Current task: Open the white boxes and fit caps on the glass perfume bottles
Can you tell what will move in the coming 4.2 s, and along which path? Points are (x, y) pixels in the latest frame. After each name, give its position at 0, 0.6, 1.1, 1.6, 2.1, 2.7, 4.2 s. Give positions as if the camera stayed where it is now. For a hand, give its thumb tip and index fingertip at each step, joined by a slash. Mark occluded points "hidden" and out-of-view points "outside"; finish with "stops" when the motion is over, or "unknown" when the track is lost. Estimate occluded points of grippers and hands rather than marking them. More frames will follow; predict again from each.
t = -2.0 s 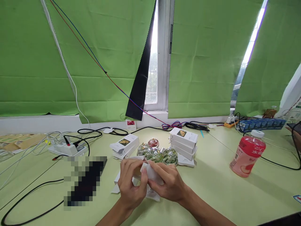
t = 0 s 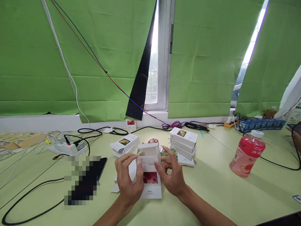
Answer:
white box with red flower picture: (150, 171) (149, 172) (149, 173) (149, 175) (150, 179) (151, 180) (152, 181)
left hand: (138, 163)/(138, 157) (136, 158)/(139, 152) (137, 157)/(140, 154) (139, 156)/(141, 155) (141, 157)/(143, 155) (142, 157)/(141, 157) (145, 159)/(145, 155)
right hand: (157, 164)/(161, 148) (159, 161)/(159, 149) (158, 161)/(157, 152) (157, 161)/(156, 152) (159, 157)/(157, 155) (160, 156)/(156, 156) (161, 156)/(159, 156)

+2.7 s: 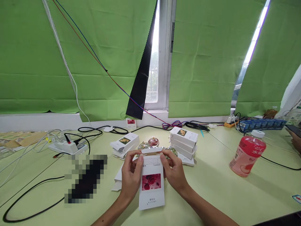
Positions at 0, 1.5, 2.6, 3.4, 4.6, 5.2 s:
left hand: (143, 156)/(141, 156) (145, 158)/(145, 154) (145, 157)/(146, 155) (144, 156)/(144, 155) (144, 157)/(145, 155) (148, 159)/(147, 156)

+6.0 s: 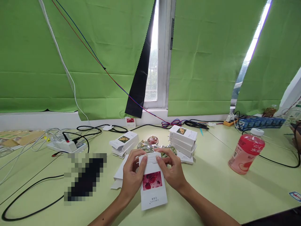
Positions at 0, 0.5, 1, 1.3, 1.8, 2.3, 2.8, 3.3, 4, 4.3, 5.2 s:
white box with red flower picture: (153, 180) (153, 180) (153, 180) (152, 179) (148, 168) (151, 163) (158, 154) (158, 158) (154, 164) stops
left hand: (146, 157)/(147, 156) (146, 157)/(147, 157) (146, 157)/(147, 158) (146, 155)/(145, 156) (138, 149)/(136, 151) (132, 146)/(136, 143) (147, 167)/(153, 153) (148, 169)/(154, 159) (145, 157)/(144, 153) (148, 156)/(144, 152) (147, 157)/(147, 156)
right hand: (157, 157)/(155, 153) (158, 158)/(156, 154) (158, 158)/(155, 153) (158, 157)/(156, 150) (156, 158)/(156, 148) (160, 153)/(161, 147) (168, 146)/(167, 145) (169, 146)/(166, 145) (169, 148)/(163, 153) (165, 150)/(165, 149) (167, 151)/(163, 150)

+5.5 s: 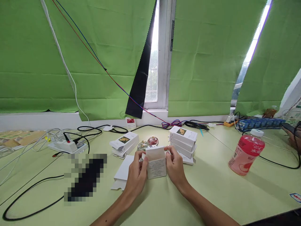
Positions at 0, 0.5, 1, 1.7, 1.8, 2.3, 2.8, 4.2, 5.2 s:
plain white cardboard box insert: (124, 171) (124, 171) (124, 171) (124, 171) (124, 171) (124, 171) (124, 171) (131, 170) (127, 148)
left hand: (148, 156)/(147, 157) (148, 156)/(149, 157) (148, 156)/(148, 156) (144, 157)/(144, 152) (143, 157)/(144, 152) (162, 188)/(163, 193) (163, 187)/(160, 196) (141, 165)/(135, 154) (136, 148)/(126, 138)

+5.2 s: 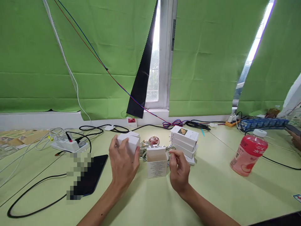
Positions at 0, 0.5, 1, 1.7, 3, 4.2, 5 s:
plain white cardboard box insert: (129, 148) (125, 161) (142, 168) (145, 169) stops
left hand: (138, 147)/(128, 137) (133, 163)/(119, 161) (139, 176)/(137, 157) (140, 177)/(144, 159) (144, 176)/(145, 158) (142, 175)/(145, 157) (144, 173)/(146, 158)
right hand: (172, 157)/(168, 155) (162, 168)/(158, 165) (158, 188)/(153, 160) (155, 183)/(153, 157) (156, 185)/(153, 158) (156, 186)/(152, 158) (153, 185)/(152, 158)

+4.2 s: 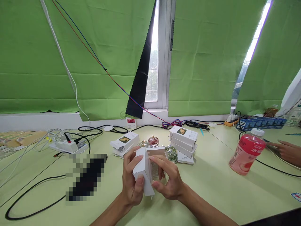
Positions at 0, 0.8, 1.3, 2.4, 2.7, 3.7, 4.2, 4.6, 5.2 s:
plain white cardboard box insert: (143, 171) (144, 171) (144, 171) (143, 170) (143, 170) (139, 166) stops
left hand: (140, 175)/(143, 158) (142, 174)/(144, 158) (144, 173)/(145, 156) (150, 172)/(150, 157) (149, 171)/(150, 157) (135, 157)/(136, 148) stops

